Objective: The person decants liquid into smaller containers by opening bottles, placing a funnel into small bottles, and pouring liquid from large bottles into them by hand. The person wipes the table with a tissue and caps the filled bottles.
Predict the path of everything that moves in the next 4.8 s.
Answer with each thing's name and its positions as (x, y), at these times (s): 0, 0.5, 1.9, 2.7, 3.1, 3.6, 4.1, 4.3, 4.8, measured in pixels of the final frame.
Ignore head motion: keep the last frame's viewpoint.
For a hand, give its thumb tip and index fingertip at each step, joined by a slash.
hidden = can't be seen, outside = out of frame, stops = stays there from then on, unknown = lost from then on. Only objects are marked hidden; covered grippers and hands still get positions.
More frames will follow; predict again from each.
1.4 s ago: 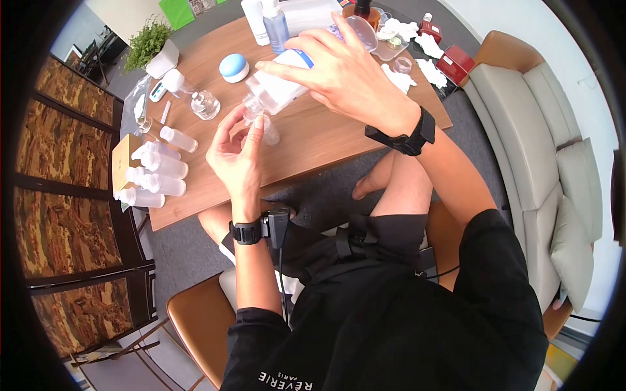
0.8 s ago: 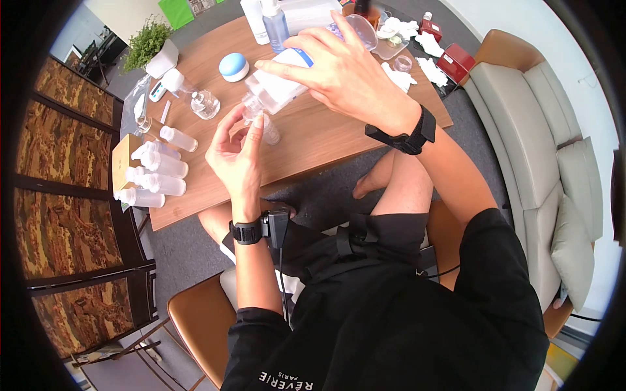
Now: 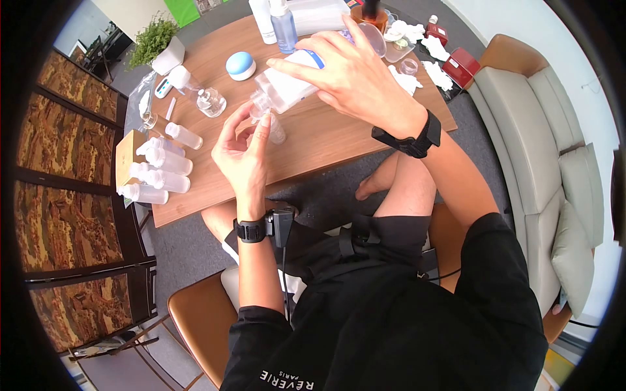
large clear bottle with white and blue label: (305, 71) (319, 55) (339, 55) stops
left hand: (267, 119)/(249, 103) (267, 118)/(250, 102) (263, 122)/(242, 92) (257, 110)/(233, 85) stops
right hand: (313, 77)/(273, 65) (322, 81)/(319, 31) (370, 105)/(369, 107) (377, 113)/(368, 107) stops

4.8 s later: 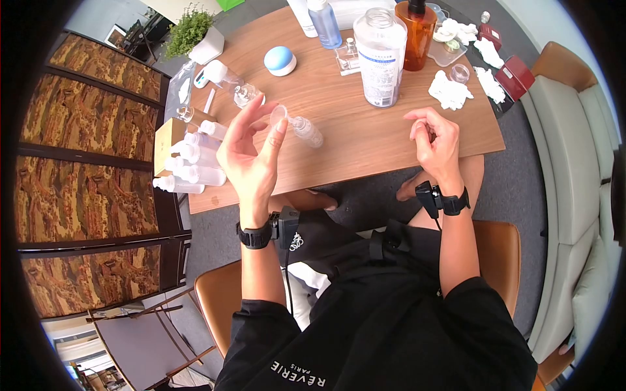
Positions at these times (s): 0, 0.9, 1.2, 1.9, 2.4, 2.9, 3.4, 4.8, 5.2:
small clear funnel: (281, 116) (281, 123) (278, 124) (280, 124) (234, 135) (245, 139) (245, 122) stops
small clear screw cap: (267, 153) (267, 153) (267, 153) (267, 153) (267, 153) (267, 153) (271, 153) (296, 121) (296, 122)
left hand: (284, 124)/(260, 96) (276, 134)/(255, 107) (278, 135)/(253, 109) (278, 137)/(255, 110) (239, 142)/(219, 132) (245, 140)/(231, 133) (278, 154)/(265, 139) (300, 129)/(284, 112) (305, 127)/(290, 114)
right hand: (419, 122)/(410, 119) (419, 122)/(409, 119) (419, 122)/(410, 118) (418, 123)/(409, 118) (418, 122)/(408, 118) (417, 124)/(407, 120) (418, 123)/(408, 119) (417, 124)/(408, 120) (353, 137)/(353, 114)

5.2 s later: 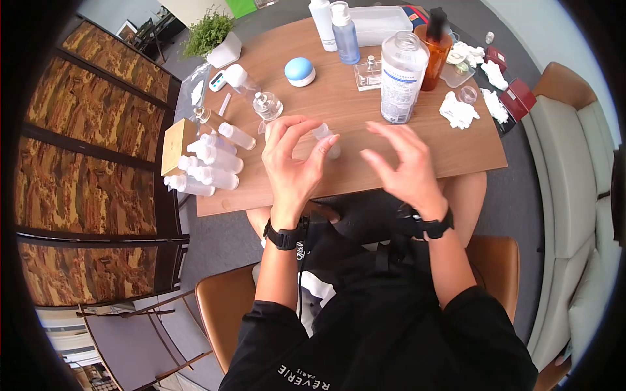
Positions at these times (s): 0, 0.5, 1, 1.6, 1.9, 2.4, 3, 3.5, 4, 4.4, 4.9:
left hand: (329, 137)/(316, 123) (331, 144)/(326, 114) (324, 139)/(318, 122) (328, 151)/(304, 118) (351, 145)/(327, 103) (326, 140)/(303, 116) (334, 139)/(308, 120) (333, 141)/(321, 124) stops
right hand: (373, 150)/(375, 127) (331, 155)/(332, 131) (330, 156)/(331, 129) (330, 156)/(331, 128) (334, 157)/(330, 130) stops

